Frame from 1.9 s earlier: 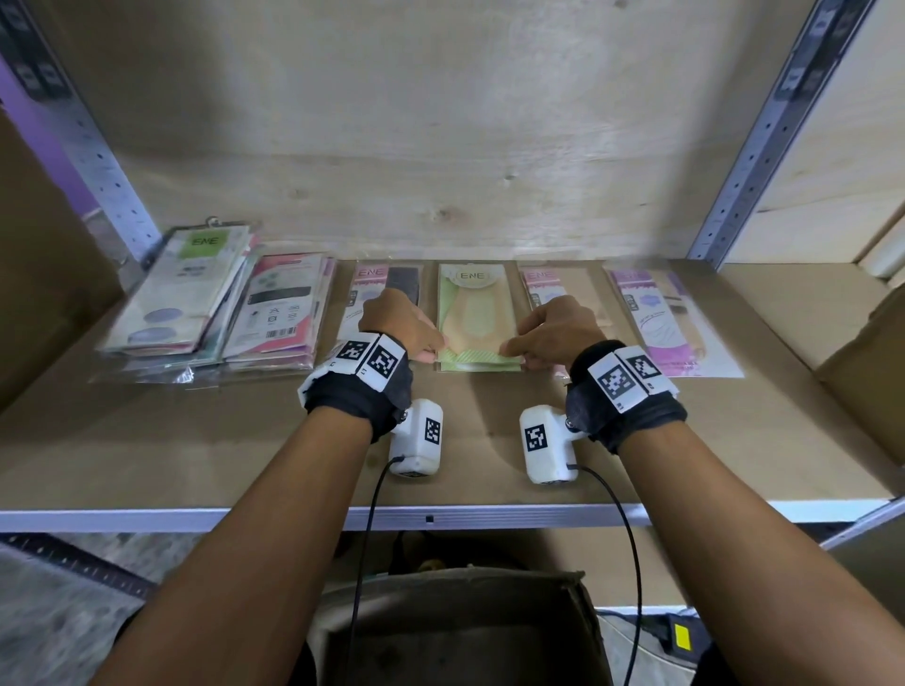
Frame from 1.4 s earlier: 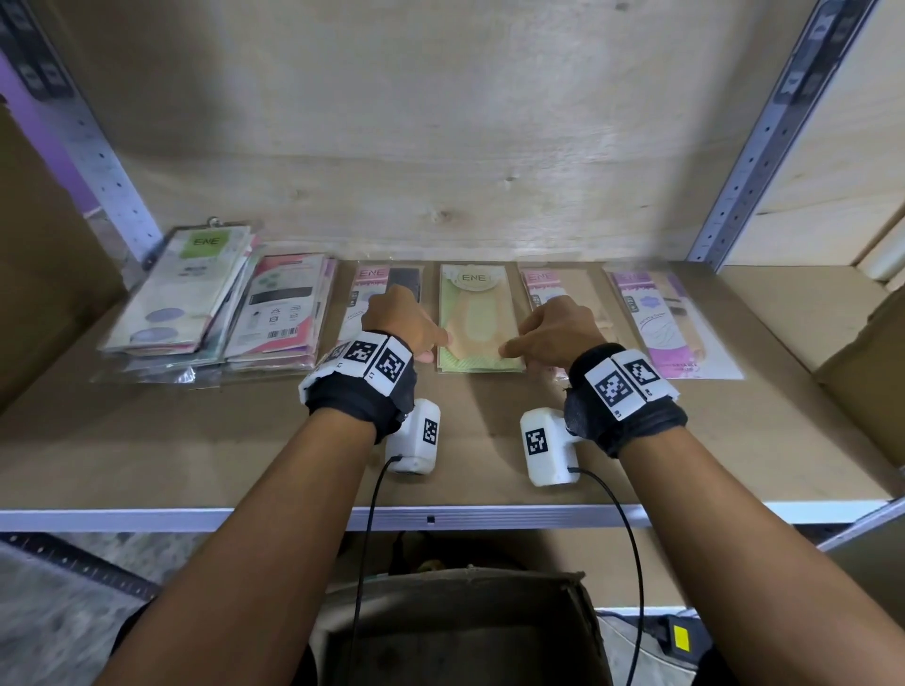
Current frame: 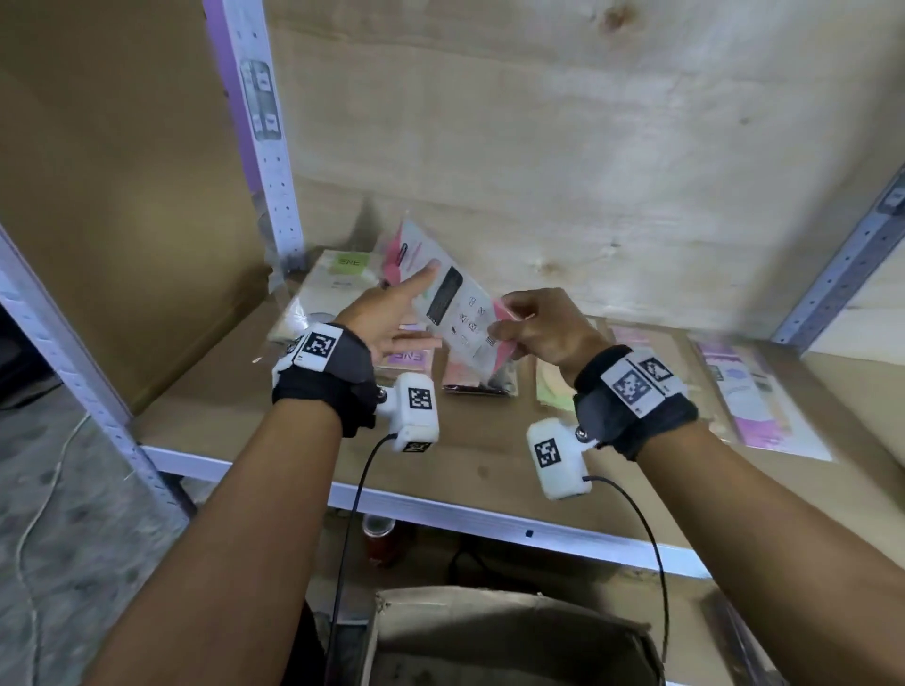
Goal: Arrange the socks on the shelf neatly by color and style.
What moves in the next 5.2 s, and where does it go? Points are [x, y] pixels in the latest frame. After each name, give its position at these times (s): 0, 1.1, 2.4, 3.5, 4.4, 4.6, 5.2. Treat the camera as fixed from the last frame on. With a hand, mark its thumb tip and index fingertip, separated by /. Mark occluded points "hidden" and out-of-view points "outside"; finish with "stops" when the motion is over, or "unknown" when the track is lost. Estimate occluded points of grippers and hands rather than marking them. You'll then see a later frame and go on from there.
pink packet of beige stockings: [450, 300] [617, 351] [584, 345] [580, 335] [644, 345] [665, 352] [673, 377]
left hand: [445, 264]/[430, 283] [521, 284]/[527, 315] [502, 306]/[518, 309] [546, 308]/[551, 334] [610, 371]/[610, 356] [629, 382]/[627, 362] [663, 408]/[637, 387]
right hand: [498, 334]/[488, 323] [716, 349]/[723, 359] [662, 362]/[677, 378] [625, 360]/[613, 384] [672, 362]/[672, 391] [687, 367]/[694, 378] [695, 404]/[708, 391]

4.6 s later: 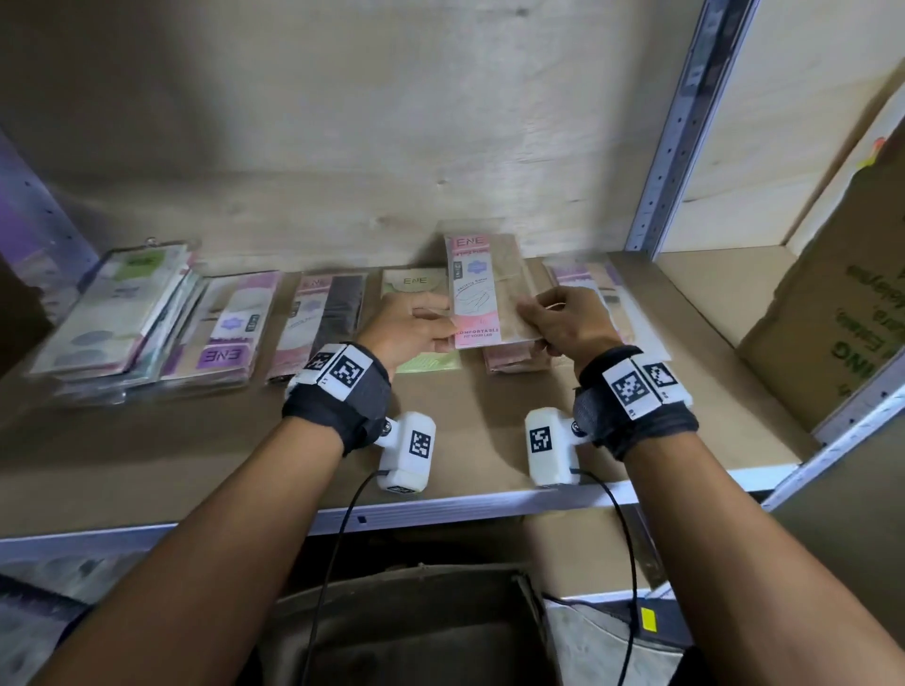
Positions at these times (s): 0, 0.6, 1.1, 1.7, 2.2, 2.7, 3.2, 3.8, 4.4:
pink packet of beige stockings: [491, 289] [511, 311] [511, 312] [500, 297] stops
purple packet of beige stockings: [223, 327] [223, 327] [223, 327] [223, 327] [223, 327] [223, 327] [247, 327] [378, 327] [428, 293]
left hand: [457, 329]/[457, 308] [502, 347]/[481, 330] [506, 350]/[482, 333] [473, 313]/[458, 308] [187, 275]/[197, 296] [110, 298]/[121, 312] [137, 278]/[136, 284] [284, 294]/[297, 305] [418, 340]/[416, 310]
right hand: [516, 299]/[528, 308] [536, 335]/[552, 317] [534, 347]/[546, 320] [529, 309]/[542, 287] [326, 330]/[325, 335] [212, 362]/[249, 342] [286, 321]/[282, 312] [469, 290]/[458, 300] [464, 296]/[463, 308]

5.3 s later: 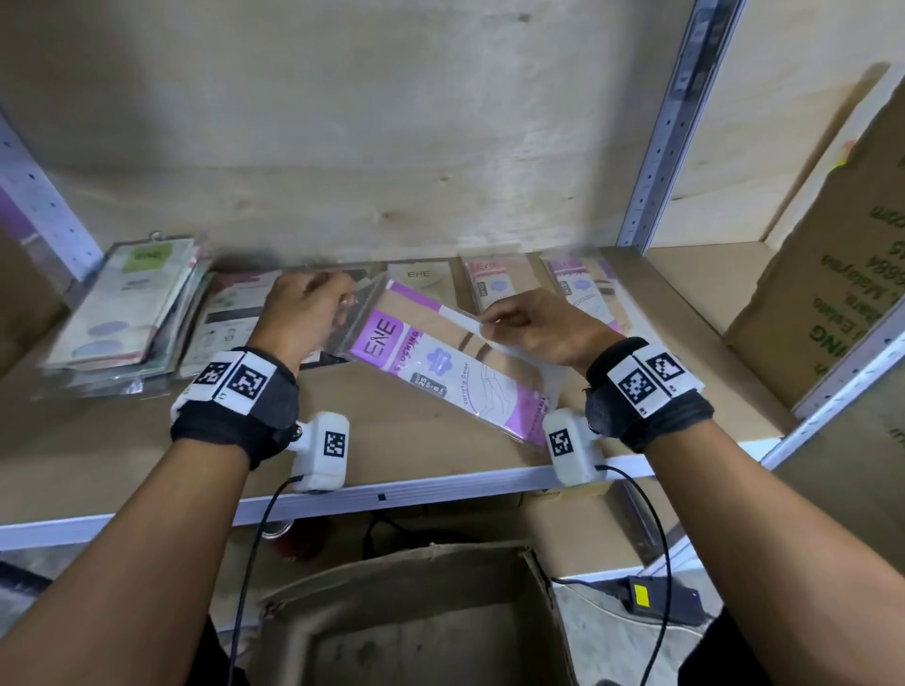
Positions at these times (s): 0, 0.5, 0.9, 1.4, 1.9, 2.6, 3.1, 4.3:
purple packet of beige stockings: [450, 359] [443, 352] [438, 351] [452, 344] [475, 309] [494, 272] [599, 284] [594, 292]
left hand: [348, 277]/[353, 300] [341, 266]/[364, 279] unknown
right hand: [482, 329]/[473, 327] [478, 328]/[469, 320] [478, 332]/[467, 321] [492, 321]/[484, 317] [501, 307]/[504, 301] [526, 301]/[536, 286] [641, 304]/[643, 297] [477, 295]/[469, 296]

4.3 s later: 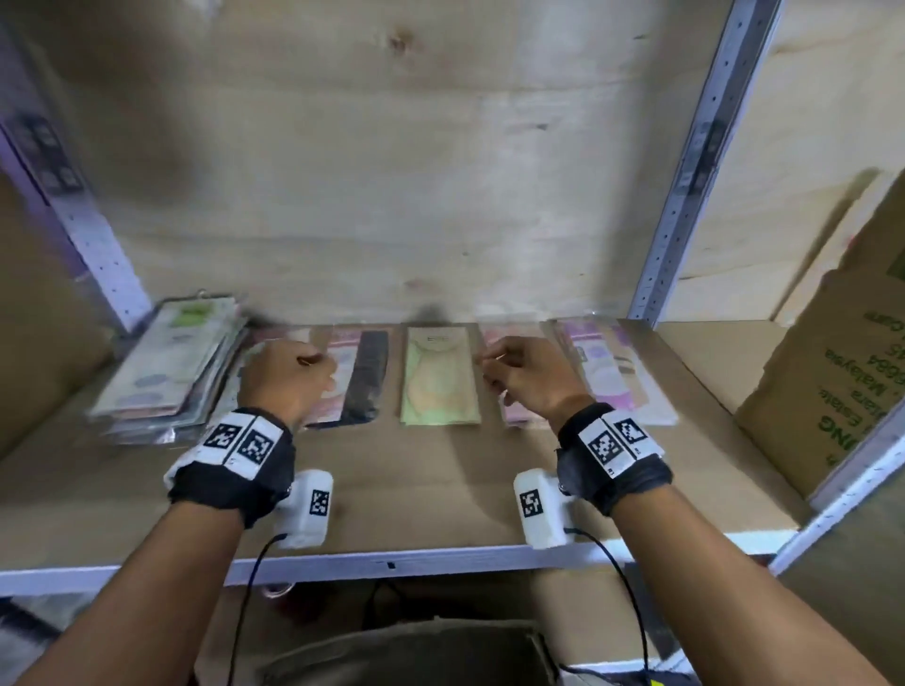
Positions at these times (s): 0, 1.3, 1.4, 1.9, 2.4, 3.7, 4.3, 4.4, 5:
pink packet of beige stockings: [262, 347] [275, 350] [278, 350] [392, 351] [453, 370] [408, 372] [427, 335] [427, 341] [500, 330]
left hand: [331, 356]/[327, 380] [231, 314]/[243, 336] [250, 307]/[268, 330] [364, 353]/[365, 348] [346, 322]/[355, 355] [326, 368]/[325, 373] [393, 339]/[416, 362] [425, 364]/[428, 367] [495, 367]/[489, 354]
right hand: [488, 366]/[481, 367] [308, 360]/[305, 348] [320, 376]/[314, 359] [481, 359]/[496, 364] [536, 356]/[530, 363] [493, 379]/[477, 381] [489, 374]/[489, 366] [481, 384]/[478, 374] [539, 365]/[551, 357]

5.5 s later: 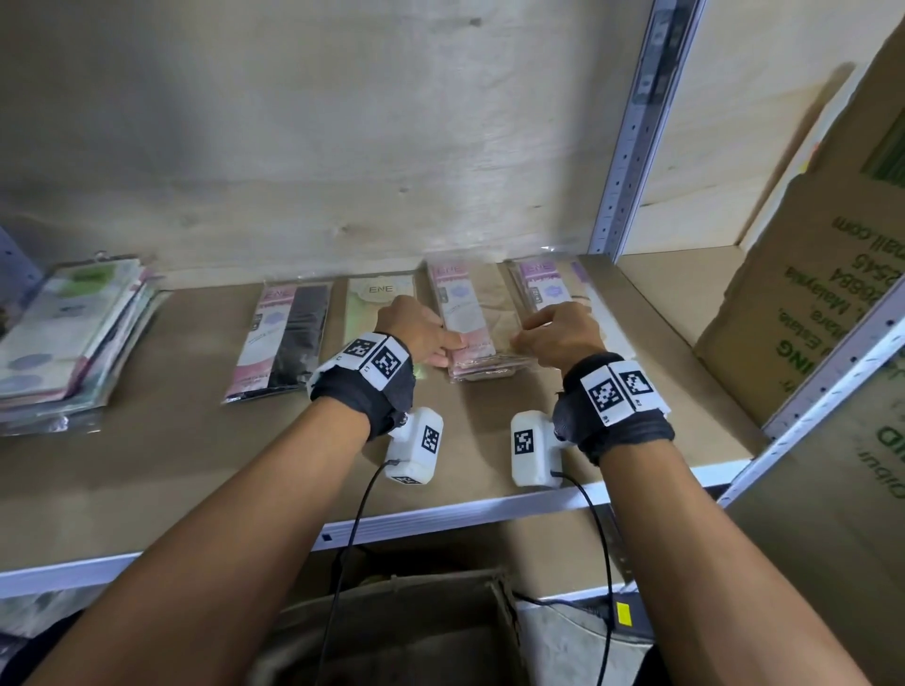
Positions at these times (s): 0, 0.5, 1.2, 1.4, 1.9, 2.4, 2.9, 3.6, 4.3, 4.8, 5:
pink packet of beige stockings: [478, 314] [458, 307] stops
green packet of grey liner socks: [59, 327] [59, 327] [59, 327] [52, 326] [102, 341] [227, 312] [347, 329] [347, 338] [349, 319] [365, 277] [371, 291]
left hand: [468, 348]/[444, 331] [381, 311]/[371, 306] outside outside [32, 318]/[48, 337] [180, 318]/[190, 298] [243, 287]/[270, 297] [229, 278]/[273, 299] [311, 323]/[322, 344] [341, 326]/[339, 320] [352, 333]/[339, 330]
right hand: [515, 343]/[519, 331] [491, 298]/[486, 291] [104, 346]/[98, 347] [55, 362]/[78, 359] [129, 360]/[129, 341] [301, 337]/[330, 315] [424, 332]/[427, 320] [430, 340]/[433, 327] [385, 353]/[391, 351] [403, 321]/[413, 321] [407, 330]/[419, 326]

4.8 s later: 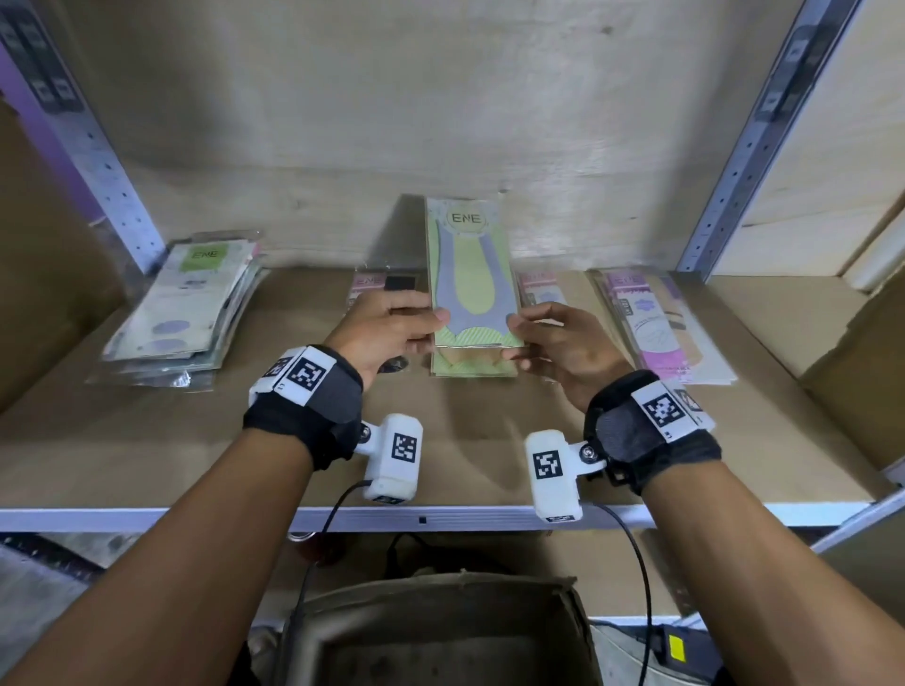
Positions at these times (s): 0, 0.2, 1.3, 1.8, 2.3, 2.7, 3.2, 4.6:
green packet of grey liner socks: [472, 272] [471, 286] [470, 319] [472, 312] stops
green packet of grey liner socks: [184, 297] [184, 297] [184, 297] [184, 297] [184, 297] [184, 297] [210, 311] [455, 357]
left hand: [449, 317]/[442, 310] [452, 325]/[436, 321] [457, 342]/[431, 335] [424, 307]/[419, 319] [264, 270]/[272, 269] [143, 306]/[145, 317] [164, 333]/[164, 343] [398, 285]/[414, 301]
right hand: [510, 318]/[517, 319] [505, 327]/[517, 325] [495, 350]/[510, 348] [477, 316]/[481, 313] [385, 331]/[376, 333] [212, 312]/[217, 318] [222, 356]/[224, 345] [475, 312]/[480, 337]

